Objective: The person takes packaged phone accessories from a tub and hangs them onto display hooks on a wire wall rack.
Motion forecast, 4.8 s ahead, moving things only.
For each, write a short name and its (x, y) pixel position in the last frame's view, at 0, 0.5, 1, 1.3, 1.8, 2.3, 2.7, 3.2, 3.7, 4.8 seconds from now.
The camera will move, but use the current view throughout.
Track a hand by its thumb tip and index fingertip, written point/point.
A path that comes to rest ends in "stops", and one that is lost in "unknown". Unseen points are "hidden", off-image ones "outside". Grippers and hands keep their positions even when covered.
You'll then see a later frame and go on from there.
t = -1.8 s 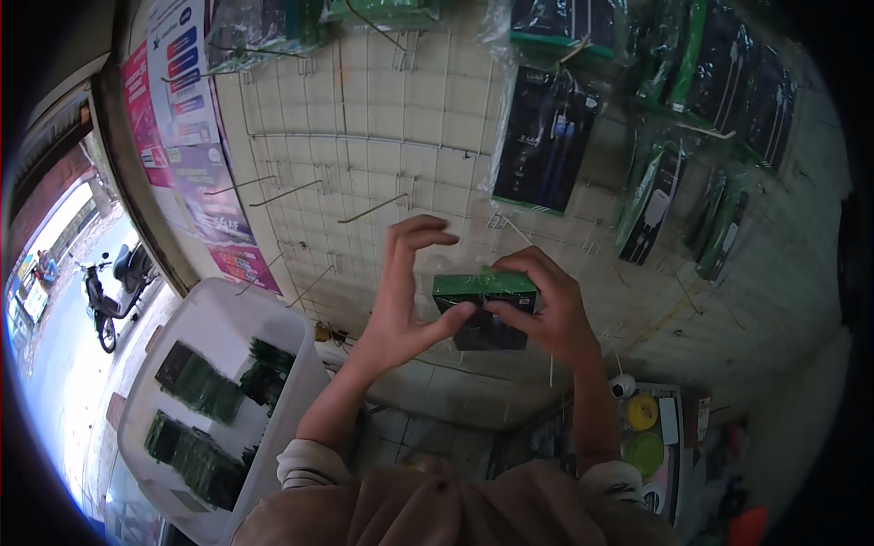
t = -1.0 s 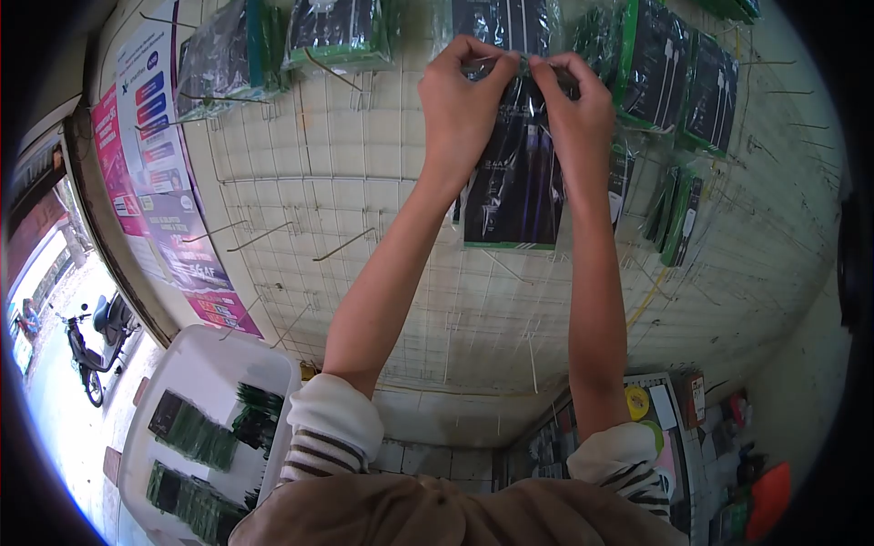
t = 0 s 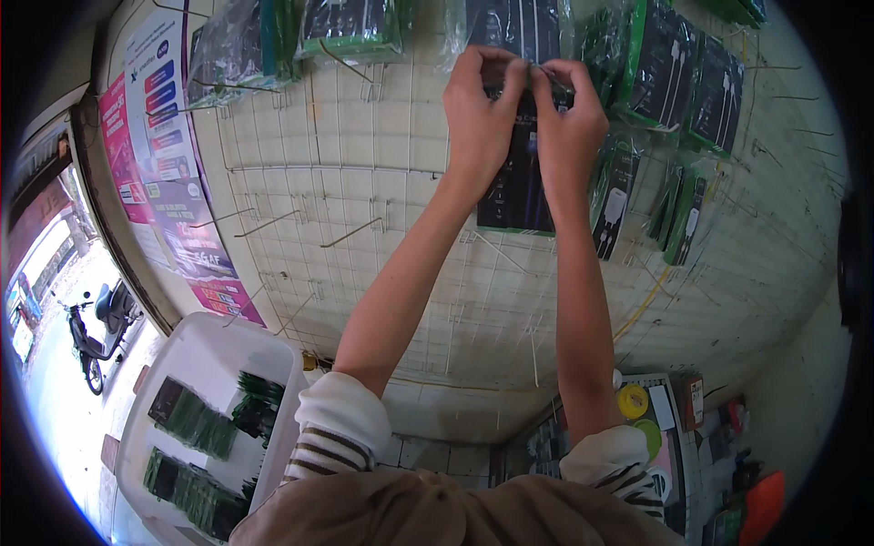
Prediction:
black and green cable box in plastic wrap: (520, 157) (517, 155) (513, 143) (510, 149) (498, 159) stops
black and green cable box in plastic wrap: (167, 399) (167, 399) (167, 399) (167, 399) (167, 399) (167, 399) (167, 399) (169, 403) (153, 388) (328, 172)
left hand: (525, 63)/(508, 61) (521, 61)/(502, 67) (508, 86)/(495, 88) (496, 126)/(475, 94) (340, 388)/(344, 381) outside (224, 512)/(221, 509) (171, 429)/(162, 437) (149, 406)/(143, 420) (284, 129)/(273, 101)
right hand: (540, 73)/(549, 71) (540, 72)/(545, 75) (530, 87)/(538, 90) (530, 112)/(552, 93) (405, 452)/(392, 438) (428, 477)/(424, 475) (215, 449)/(211, 451) (183, 396)/(184, 381) (174, 383)/(176, 368) (329, 101)/(350, 74)

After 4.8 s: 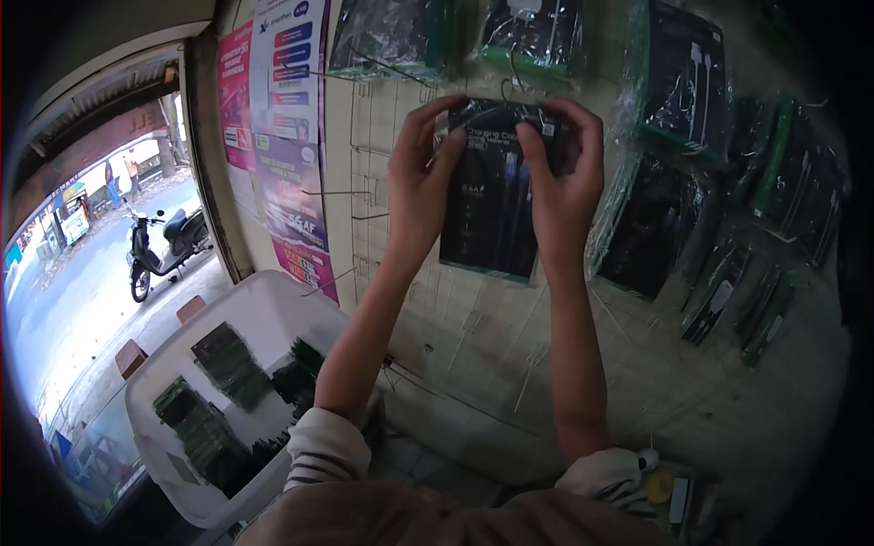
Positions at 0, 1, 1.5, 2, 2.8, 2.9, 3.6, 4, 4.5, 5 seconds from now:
black and green cable box in plastic wrap: (492, 191) (492, 151) (517, 162) stops
black and green cable box in plastic wrap: (216, 348) (216, 348) (216, 348) (216, 348) (216, 348) (216, 348) (216, 348) (216, 348) (214, 334) (337, 318)
left hand: (463, 134)/(454, 100) (467, 89)/(467, 62) (503, 147)/(499, 106) (432, 203)/(418, 163) outside outside (209, 374)/(195, 374) (213, 363)/(200, 367) (196, 349)/(177, 348) (315, 330)/(285, 292)
right hand: (523, 124)/(545, 102) (521, 81)/(542, 69) (534, 127)/(551, 115) (488, 194)/(504, 161) (414, 496)/(410, 497) (368, 499)/(363, 499) (239, 344)/(241, 330) (236, 338)/(242, 333) (251, 350)/(263, 331) (325, 291)/(321, 258)

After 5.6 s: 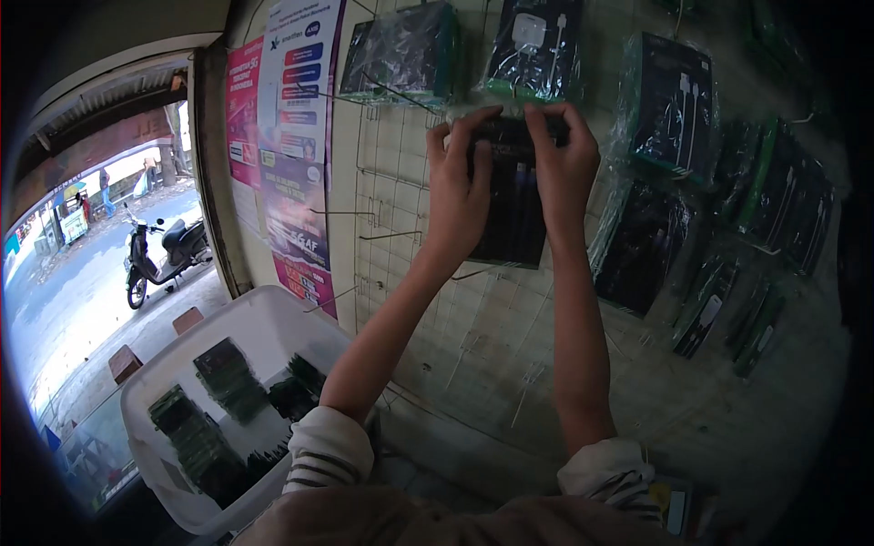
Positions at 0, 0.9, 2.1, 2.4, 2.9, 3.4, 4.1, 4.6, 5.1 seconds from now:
black and green cable box in plastic wrap: (509, 191) (523, 185) (531, 192) (531, 192) (531, 192) (531, 192) (531, 192) hidden hidden
black and green cable box in plastic wrap: (218, 360) (218, 360) (218, 360) (218, 360) (217, 358) (216, 356) (380, 242) (503, 170) (511, 185)
left hand: (488, 148)/(494, 115) (501, 155)/(507, 123) (263, 474)/(258, 465) (210, 439)/(207, 432) (220, 388)/(202, 384) (206, 365)/(196, 377) (350, 228)/(326, 182) (479, 125)/(472, 89) (494, 149)/(487, 116)
right hand: (528, 112)/(537, 120) (530, 126)/(540, 130) (301, 446)/(295, 444) (260, 399)/(255, 396) (241, 361)/(245, 346) (237, 354)/(242, 348) (381, 225)/(432, 171) (525, 124)/(566, 101) (523, 147)/(557, 130)

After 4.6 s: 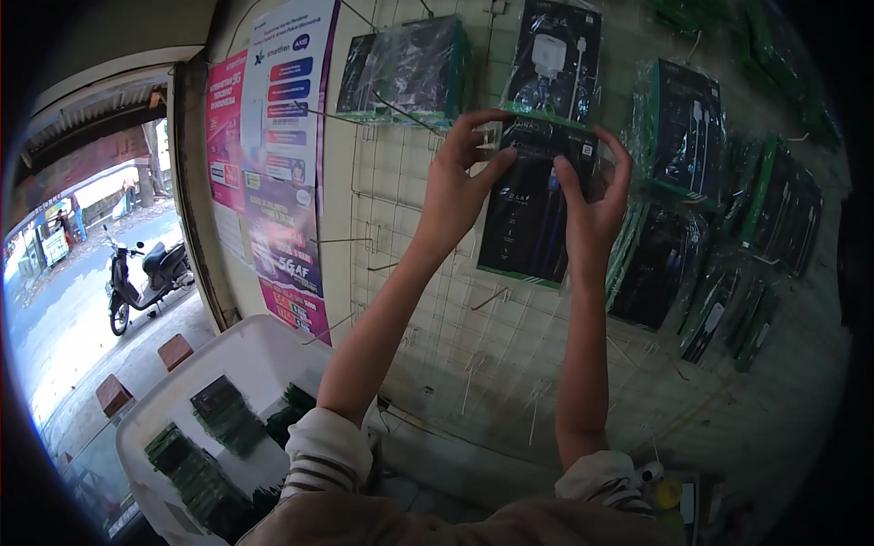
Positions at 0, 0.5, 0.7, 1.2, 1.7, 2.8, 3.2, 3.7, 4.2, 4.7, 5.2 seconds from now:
black and green cable box in plastic wrap: (216, 397) (216, 397) (216, 397) (216, 397) (216, 397) (211, 384) (273, 400) (441, 358) (533, 272) (533, 205) (532, 204)
left hand: (511, 155)/(502, 115) (513, 175)/(505, 141) (513, 188)/(510, 156) (357, 340)/(357, 323) (210, 448)/(200, 445) (209, 397)/(190, 401) (256, 420)/(220, 394) (414, 365)/(382, 332) (533, 219)/(508, 197) (530, 122)/(512, 127) (531, 118)/(510, 128)
right hand: (561, 157)/(597, 132) (545, 175)/(576, 156) (543, 185)/(573, 165) (365, 375)/(359, 355) (240, 416)/(238, 406) (242, 394)/(243, 384) (290, 381)/(305, 320) (438, 333)/(447, 310) (554, 206)/(559, 200) (557, 119)/(561, 126) (549, 118)/(557, 126)

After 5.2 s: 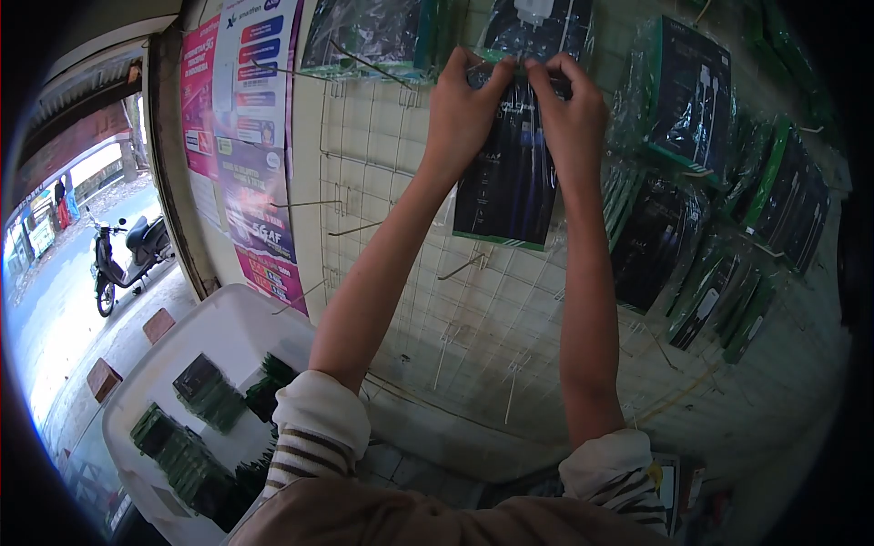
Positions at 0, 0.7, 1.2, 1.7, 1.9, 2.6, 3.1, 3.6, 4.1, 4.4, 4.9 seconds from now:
black and green cable box in plastic wrap: (197, 377) (197, 377) (197, 377) (197, 377) (197, 377) (196, 378) (182, 369) (230, 338) (445, 294) (509, 183) (510, 156)
left hand: (510, 65)/(486, 77) (494, 135)/(471, 111) (327, 503)/(328, 500) outside (283, 527)/(281, 524) (198, 404)/(183, 403) (176, 384)/(164, 395) (220, 351)/(183, 325) (422, 289)/(367, 203) (503, 117)/(494, 67) (505, 92)/(500, 62)
right hand: (530, 64)/(540, 74) (530, 138)/(551, 122) (367, 519)/(356, 513) (363, 513)/(360, 512) (306, 523)/(300, 523) (216, 373)/(221, 360) (209, 375)/(214, 363) (246, 318)/(268, 268) (466, 244)/(484, 217) (551, 97)/(561, 80) (544, 80)/(538, 57)

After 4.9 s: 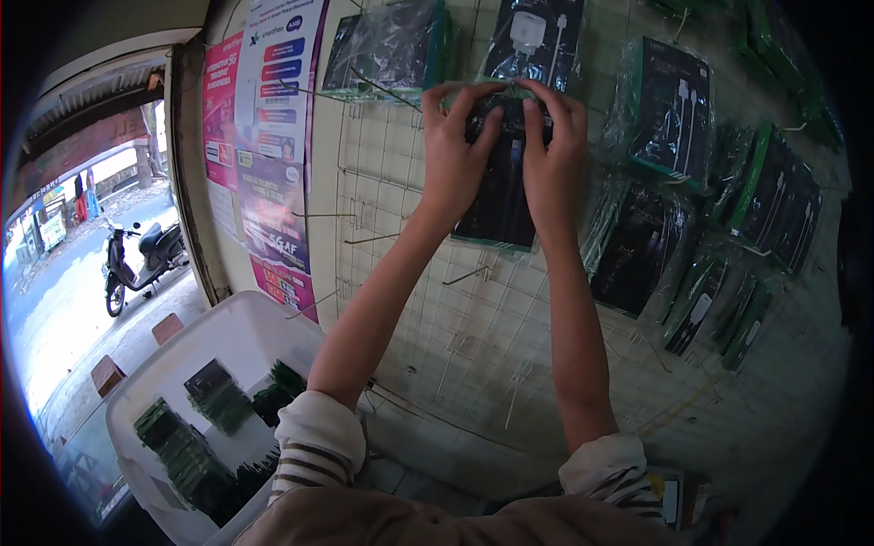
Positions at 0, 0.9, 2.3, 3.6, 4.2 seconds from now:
black and green cable box in plastic wrap: (504, 171) (511, 172) (503, 192) hidden hidden
left hand: (499, 116)/(495, 90) (512, 115)/(493, 78) (507, 150)/(499, 127) (207, 409)/(194, 406) (197, 389)/(190, 398)
right hand: (530, 104)/(525, 85) (524, 89)/(529, 90) (521, 130)/(527, 123) (229, 377)/(230, 365) (226, 373)/(230, 370)

